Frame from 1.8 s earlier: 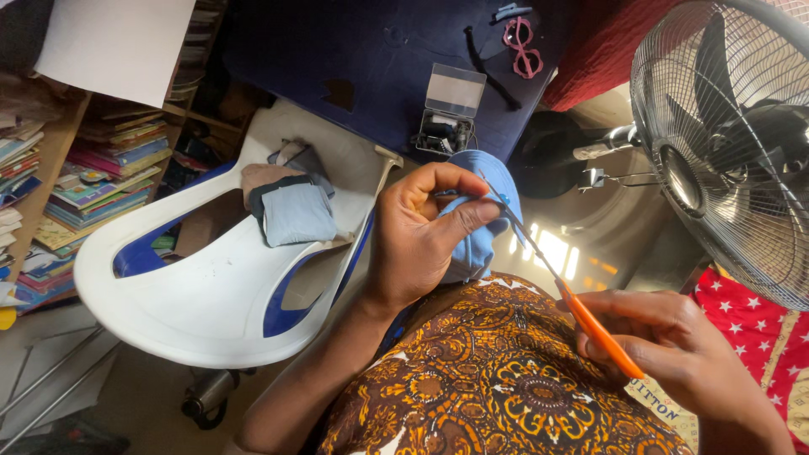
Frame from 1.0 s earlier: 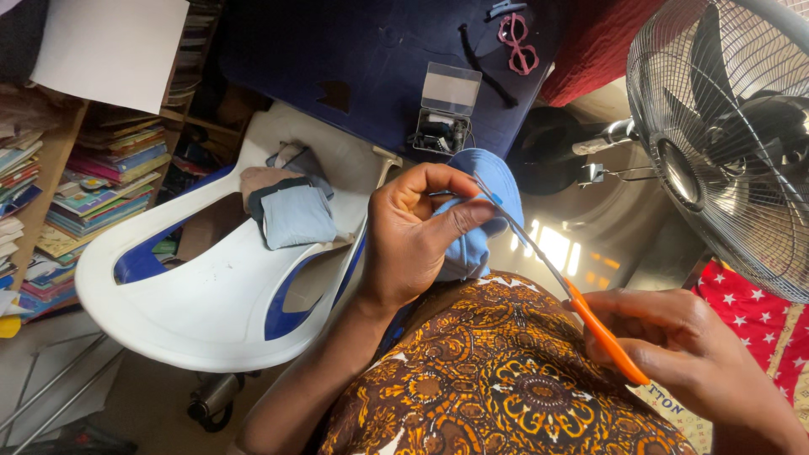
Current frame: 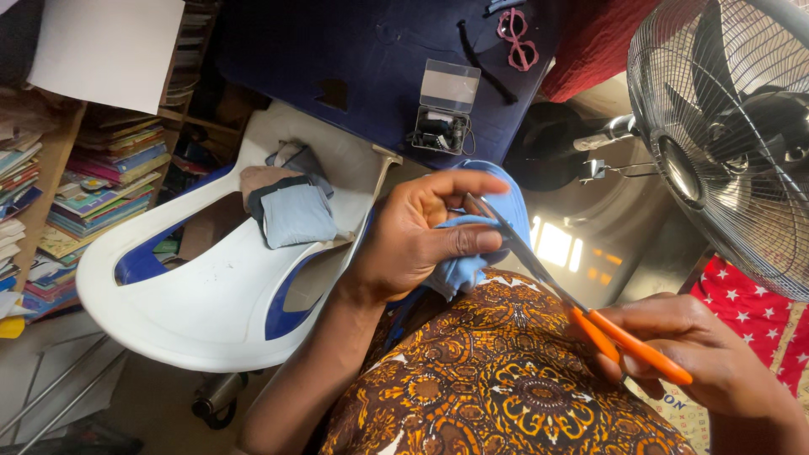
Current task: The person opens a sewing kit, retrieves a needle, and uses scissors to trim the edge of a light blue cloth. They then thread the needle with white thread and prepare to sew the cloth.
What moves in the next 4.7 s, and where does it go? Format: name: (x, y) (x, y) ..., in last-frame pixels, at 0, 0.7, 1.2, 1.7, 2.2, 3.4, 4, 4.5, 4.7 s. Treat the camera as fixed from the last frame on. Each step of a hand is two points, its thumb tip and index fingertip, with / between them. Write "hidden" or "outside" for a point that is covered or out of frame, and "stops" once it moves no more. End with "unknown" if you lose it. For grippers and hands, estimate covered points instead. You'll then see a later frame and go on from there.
orange-handled scissors: (576, 307) (574, 322) (571, 323) (572, 311) stops
light blue cloth: (487, 221) (482, 224) (482, 225) (480, 225) (480, 226) (484, 225) (472, 229) (473, 228) (480, 226)
left hand: (491, 239)/(498, 198) (500, 279)/(515, 258) (498, 286)/(514, 265) (516, 283)/(531, 266) (517, 288)/(533, 270) (517, 285)/(531, 270) (529, 288)/(537, 269) (530, 282)/(537, 265) (535, 284)/(539, 265)
right hand: (641, 359)/(593, 335) (627, 373)/(579, 343) (624, 372)/(578, 333) (637, 369)/(594, 305) (658, 349)/(579, 309) (618, 363)/(578, 312) (638, 365)/(570, 307) (610, 353)/(566, 306) (603, 353)/(565, 310)

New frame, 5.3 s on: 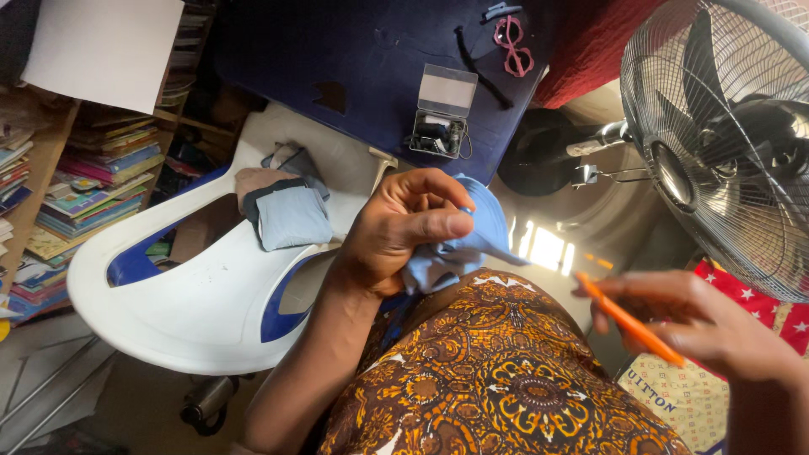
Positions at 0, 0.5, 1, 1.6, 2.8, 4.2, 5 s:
orange-handled scissors: (592, 291) (512, 145) (492, 118) (498, 121) stops
light blue cloth: (468, 238) (454, 232) (450, 212) (490, 233) (487, 240) (498, 182) (491, 168)
left hand: (460, 222)/(464, 211) (448, 188)/(456, 190) (446, 187)/(460, 191) (504, 208)/(515, 218) (510, 228)/(512, 237) (522, 100)/(529, 124) (490, 117)/(517, 80)
right hand: (639, 322)/(588, 284) (508, 159)/(529, 147) (480, 141)/(486, 133) (526, 225)/(537, 197) (527, 235)/(539, 226) (538, 121)/(535, 101) (580, 108)/(548, 89)

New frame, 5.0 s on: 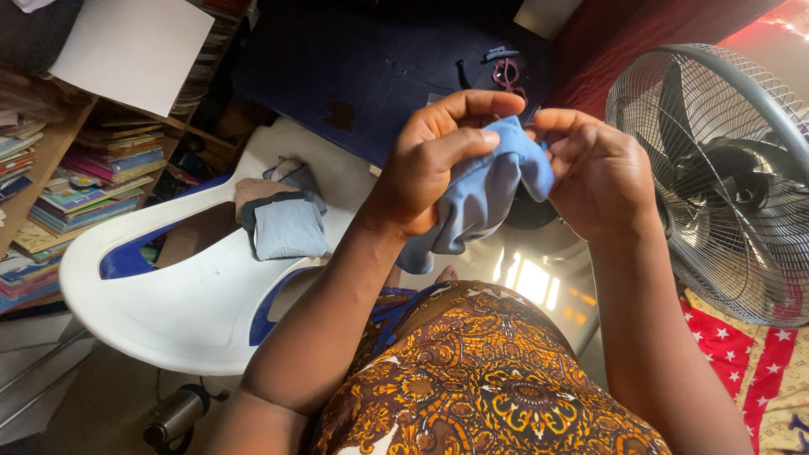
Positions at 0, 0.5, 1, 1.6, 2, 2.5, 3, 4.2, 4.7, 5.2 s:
light blue cloth: (487, 183) (493, 203) (511, 192) (513, 214) (513, 203) (528, 209) (524, 222) (518, 221) (491, 235) (496, 222)
left hand: (489, 137)/(513, 108) (505, 179)/(512, 147) (516, 167)/(502, 165) (520, 192)/(518, 182) (522, 200)/(526, 186) (513, 208)/(506, 192) (518, 215)/(515, 204) (509, 218)/(502, 207) (497, 201)/(486, 185) (495, 193)/(468, 192)
right hand: (564, 138)/(538, 121) (544, 173)/(542, 163) (532, 214)/(535, 210) (548, 197)/(559, 184) (547, 206)/(562, 199) (649, 188)/(642, 201) (549, 213)/(555, 199) (533, 238)/(544, 209) (554, 201)/(535, 212) (543, 217)/(551, 203)

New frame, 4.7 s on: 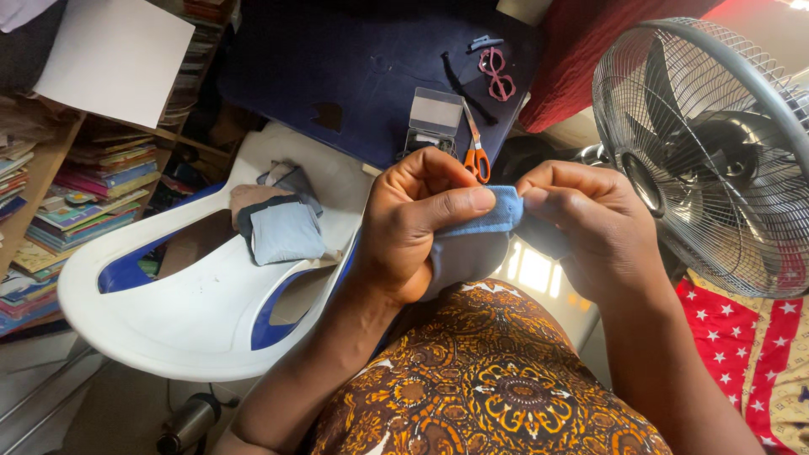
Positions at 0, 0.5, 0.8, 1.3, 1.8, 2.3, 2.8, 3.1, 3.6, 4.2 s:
light blue cloth: (478, 231) (480, 218) (487, 215) (490, 216) (480, 224) (479, 224) (460, 215) (453, 212) (453, 205) (425, 189)
left hand: (480, 197)/(469, 181) (478, 189)/(449, 189) (495, 195)/(466, 200) (496, 190)/(468, 198) (478, 181)/(445, 184) (485, 183)/(450, 191) (459, 171)/(425, 176) (447, 169)/(424, 162) (448, 208)/(442, 189) (389, 206)/(391, 203)
right hand: (541, 193)/(523, 205) (529, 211)/(535, 196) (527, 207)/(535, 195) (528, 204)/(541, 197) (544, 217)/(551, 209) (507, 196)/(518, 194) (616, 197)/(600, 200) (561, 205)/(558, 191) (505, 188)/(494, 193) (479, 222)/(469, 228)

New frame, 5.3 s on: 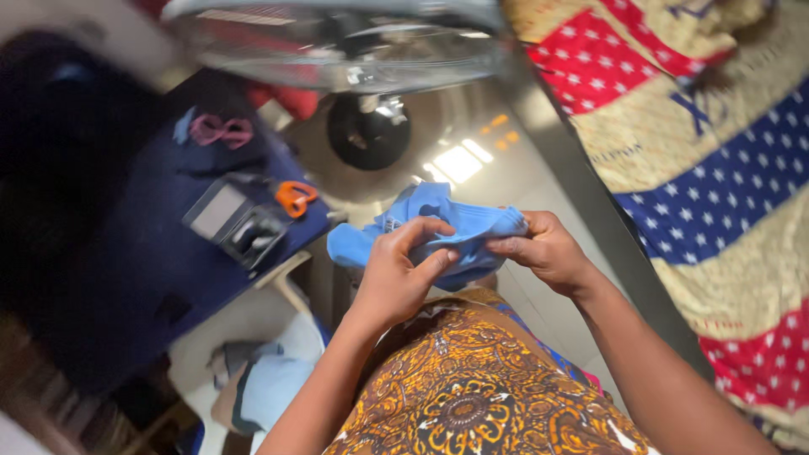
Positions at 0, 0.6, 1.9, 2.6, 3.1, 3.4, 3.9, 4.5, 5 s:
light blue cloth: (436, 234) (787, 243) outside hidden hidden hidden hidden hidden hidden
white thread spool: hidden hidden hidden (253, 228) (253, 228) (253, 228) (250, 226) (258, 224) (234, 238)
left hand: (453, 254)/(448, 233) (672, 275)/(669, 242) (634, 231)/(634, 222) (314, 256)/(315, 259) (246, 253)/(241, 253) (249, 251)/(247, 249) (265, 235)/(263, 231) (265, 231)/(269, 230) (243, 241)/(241, 239)
right hand: (494, 246)/(486, 243) outside (697, 169)/(603, 186) (373, 199)/(374, 218) (334, 192)/(341, 200) (328, 199)/(339, 205) (275, 214)/(275, 209) (273, 214)/(275, 211) (288, 205)/(285, 198)

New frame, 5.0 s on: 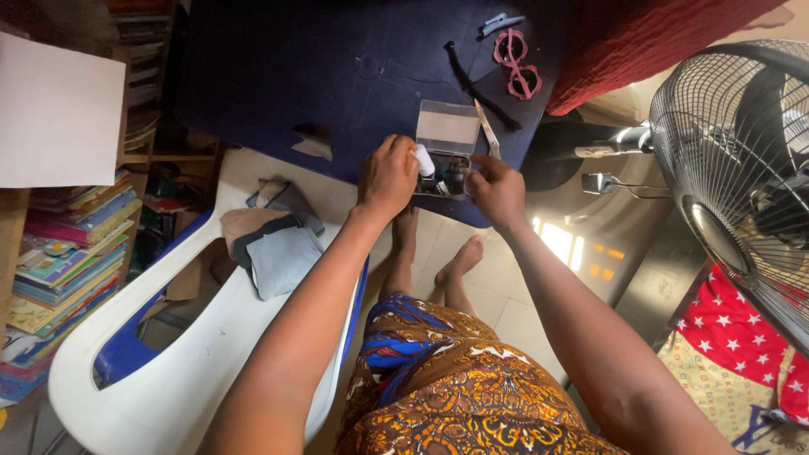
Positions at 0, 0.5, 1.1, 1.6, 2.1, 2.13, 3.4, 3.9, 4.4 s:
white thread spool: (423, 161) (447, 170) (484, 186) (588, 226) (580, 210) (580, 214) (552, 225) (538, 205) (536, 236)
left hand: (411, 156)/(411, 152) (440, 174)/(435, 147) (468, 182)/(481, 156) (533, 190)/(562, 134) (515, 177)/(542, 111) (518, 181)/(544, 113) (519, 204)/(511, 128) (501, 192)/(500, 148) (492, 205)/(487, 161)
right hand: (470, 170)/(470, 159) (459, 174)/(460, 156) (516, 198)/(511, 175) (606, 249)/(606, 206) (628, 225)/(594, 226) (624, 227)/(592, 228) (586, 223)/(576, 224) (668, 235)/(687, 200) (593, 208)/(576, 174)

